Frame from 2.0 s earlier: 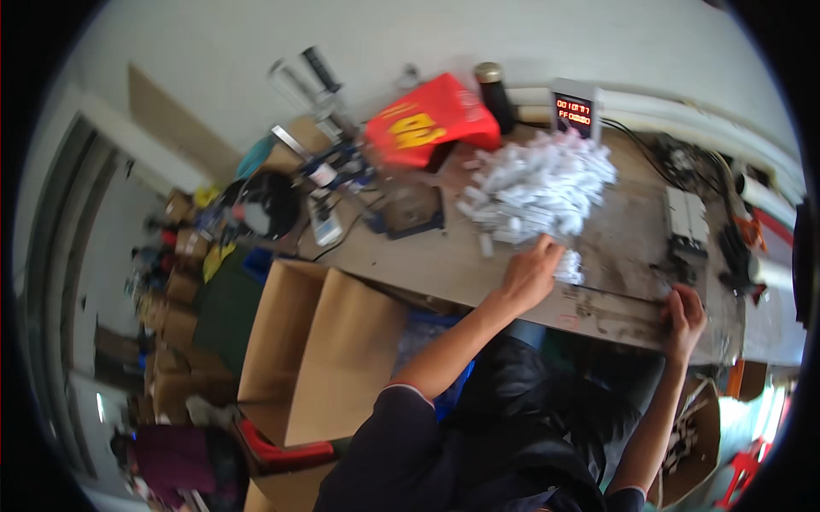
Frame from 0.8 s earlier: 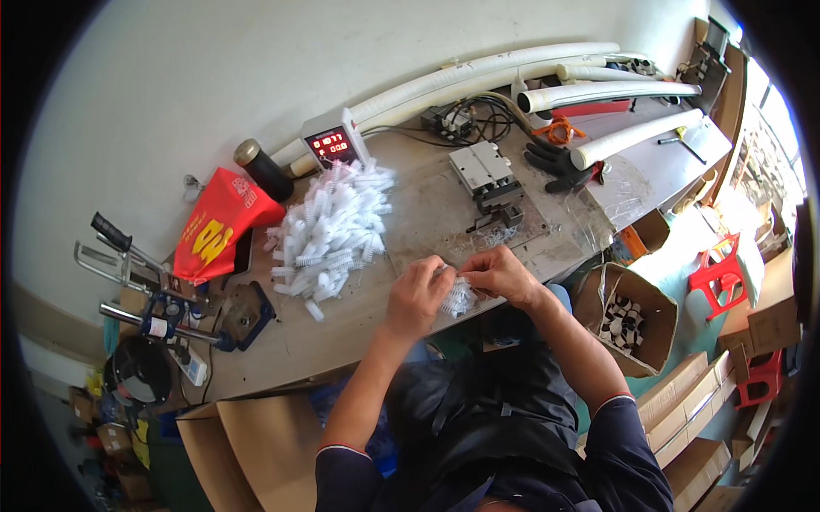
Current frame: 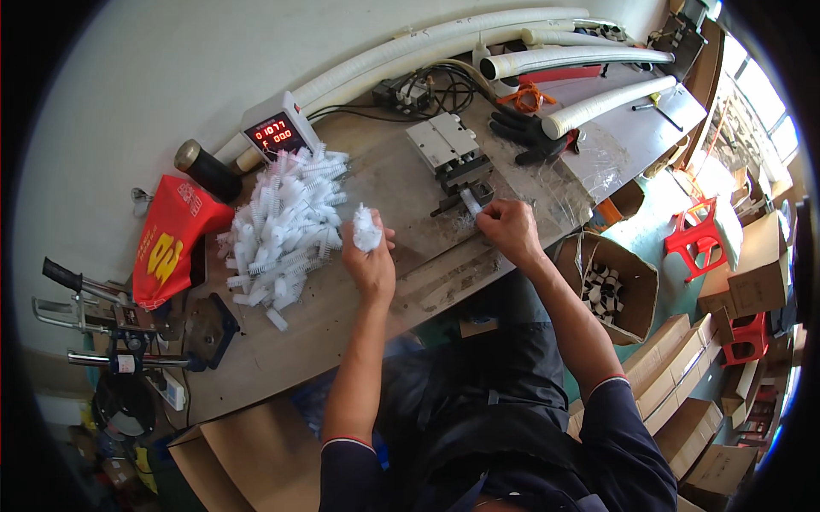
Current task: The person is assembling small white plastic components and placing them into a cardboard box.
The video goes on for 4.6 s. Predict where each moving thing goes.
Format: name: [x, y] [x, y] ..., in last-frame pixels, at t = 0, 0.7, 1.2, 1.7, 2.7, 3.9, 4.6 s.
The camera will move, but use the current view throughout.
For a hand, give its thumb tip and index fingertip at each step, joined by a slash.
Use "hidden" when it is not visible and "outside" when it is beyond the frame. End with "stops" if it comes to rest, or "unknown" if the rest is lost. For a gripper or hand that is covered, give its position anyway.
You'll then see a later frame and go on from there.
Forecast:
bunch of small white brushes: [366, 229] [368, 232] [392, 227] [445, 221] [455, 251] [275, 334] [318, 314]
small white brush: [470, 201] [469, 201] [468, 206] [467, 207] [469, 220] hidden hidden
small white brush: [277, 319] [277, 319] [277, 319] [277, 319] [277, 319] [264, 322] [349, 295]
left hand: [375, 218]/[377, 214] [375, 220]/[373, 215] [395, 226]/[391, 218] [428, 228]/[434, 210] [431, 255]/[442, 228] [274, 342]/[263, 334] [333, 308]/[326, 302]
right hand: [482, 220]/[484, 220] [476, 213]/[481, 218] [476, 209]/[483, 216] [476, 208]/[481, 214] [478, 220]/[475, 216] [497, 223]/[494, 228] [416, 268]/[412, 260]

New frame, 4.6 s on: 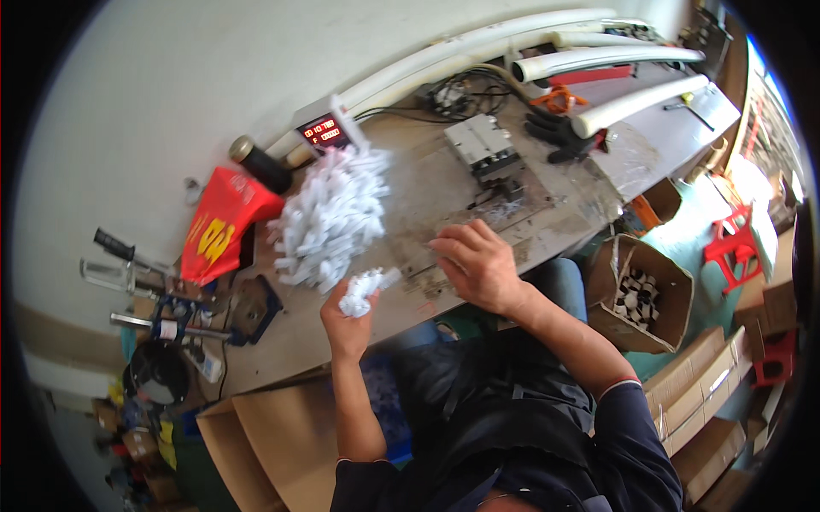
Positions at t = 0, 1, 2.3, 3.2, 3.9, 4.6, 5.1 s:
bunch of small white brushes: [359, 293] [443, 217] [473, 214] [483, 246] [431, 256] [311, 279] [320, 287]
small white brush: [388, 276] [507, 198] [507, 210] [503, 221] hidden hidden hidden
left hand: [373, 289]/[367, 283] [446, 219]/[442, 211] [464, 223]/[464, 206] [469, 242]/[473, 226] [432, 262]/[418, 242] [314, 271]/[305, 270] [341, 265]/[329, 260]
right hand: [450, 254]/[446, 245] [515, 215]/[522, 218] [516, 216]/[524, 224] [514, 227]/[513, 211] [513, 230]/[511, 220] [510, 228]/[508, 221] [455, 238]/[454, 232]

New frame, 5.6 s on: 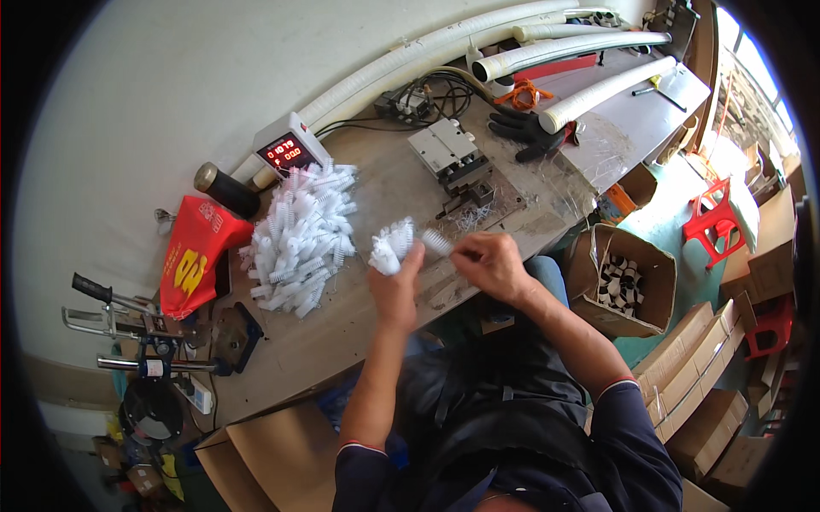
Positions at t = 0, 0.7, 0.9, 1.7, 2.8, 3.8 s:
bunch of small white brushes: [391, 247] [402, 231] [404, 231] [436, 225] [461, 256] [426, 261]
small white brush: [437, 242] [473, 203] [474, 202] [470, 204] [469, 217] hidden
left hand: [415, 244]/[408, 243] [414, 226]/[406, 221] [415, 226]/[406, 221] [434, 228]/[427, 219] [448, 251]/[450, 232] [427, 267]/[408, 249]
right hand: [459, 258]/[459, 255] [482, 218]/[488, 218] [482, 217]/[488, 218] [477, 209]/[490, 223] [484, 211]/[480, 205] [484, 220]/[480, 209]

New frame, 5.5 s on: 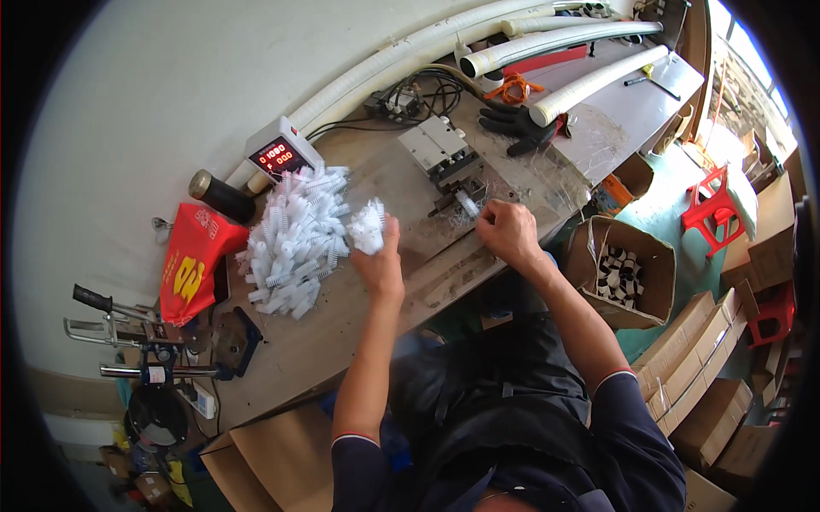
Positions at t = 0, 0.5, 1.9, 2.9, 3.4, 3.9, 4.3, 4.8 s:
bunch of small white brushes: [368, 227] [407, 235] [416, 233] [443, 244] [454, 256] [464, 250] [475, 246] [414, 254]
small white brush: [468, 204] [468, 202] [465, 203] [458, 208] [463, 223] hidden hidden hidden
left hand: [395, 219]/[390, 220] [417, 228]/[405, 223] [415, 236]/[408, 224] [431, 245]/[430, 226] [442, 251]/[439, 233] [462, 248]/[461, 230] [469, 249]/[470, 227] [421, 264]/[401, 243]
right hand: [484, 223]/[487, 223] [481, 221]/[486, 222] [471, 209]/[481, 216] [479, 206]/[479, 203] [474, 217]/[470, 212] [482, 212]/[482, 220] [493, 209]/[492, 216] [488, 207]/[477, 209]

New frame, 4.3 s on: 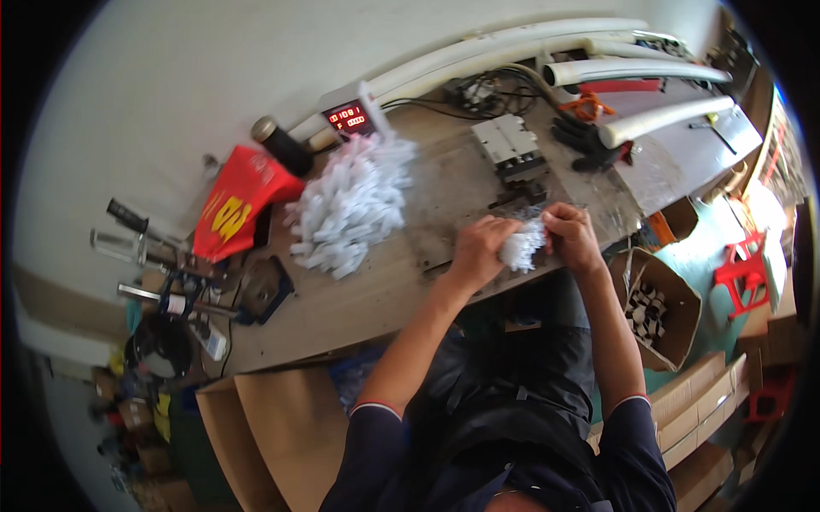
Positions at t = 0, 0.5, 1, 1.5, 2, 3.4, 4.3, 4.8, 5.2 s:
bunch of small white brushes: [520, 246] [461, 242] [378, 253] [354, 244] [475, 285] [450, 208] [492, 213] [500, 216] [471, 219]
small white brush: hidden hidden hidden hidden [456, 237] [521, 197] [518, 202] [521, 205] [505, 204]
left hand: [514, 247]/[519, 227] [465, 252]/[451, 228] [370, 262]/[361, 242] [367, 224]/[363, 222] [476, 276]/[473, 254] [452, 211]/[450, 195] [482, 217]/[483, 200] [480, 226]/[484, 209] [490, 232]/[492, 225]
right hand: [544, 214]/[542, 221] [540, 211]/[529, 211] [525, 223]/[519, 222] [496, 233]/[492, 234] [471, 237]/[462, 248] [527, 210]/[531, 215] [523, 208]/[530, 211] [525, 210]/[529, 212] [530, 208]/[527, 207]

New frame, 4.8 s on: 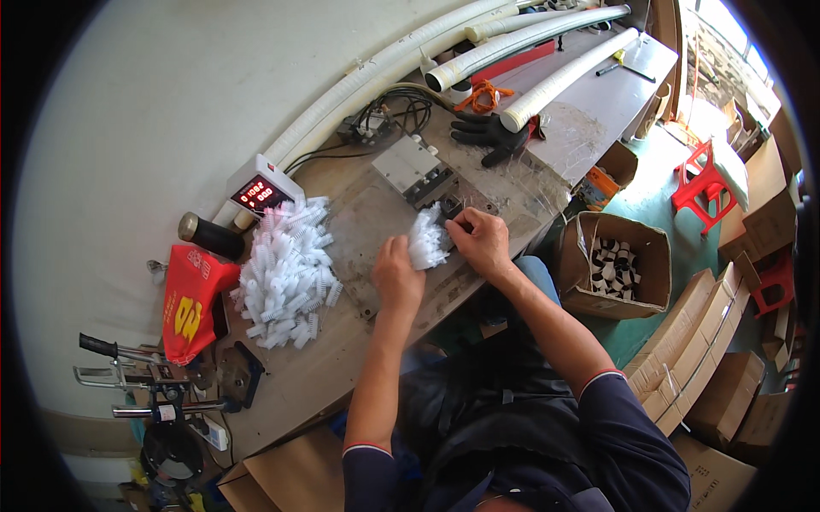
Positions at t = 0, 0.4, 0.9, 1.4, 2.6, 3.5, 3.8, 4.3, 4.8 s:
bunch of small white brushes: [428, 238] [399, 252] [428, 258] [358, 284] [346, 300] [351, 255] [371, 257] stops
small white brush: [446, 220] [427, 226] hidden hidden hidden hidden hidden hidden hidden
small white brush: hidden hidden hidden hidden [373, 267] [445, 215] stops
left hand: [412, 255]/[410, 237] [421, 260]/[422, 251] [448, 267]/[449, 265] [364, 289]/[354, 274] [371, 294]/[365, 289] [370, 251]/[370, 251] [382, 261]/[377, 256] stops
right hand: [451, 225]/[456, 224] [454, 223]/[451, 221] [448, 227]/[446, 229] [453, 227]/[459, 236] [411, 271]/[412, 271] [456, 231]/[461, 230] [454, 226]/[460, 226] [452, 224]/[459, 225] [447, 226]/[456, 226]

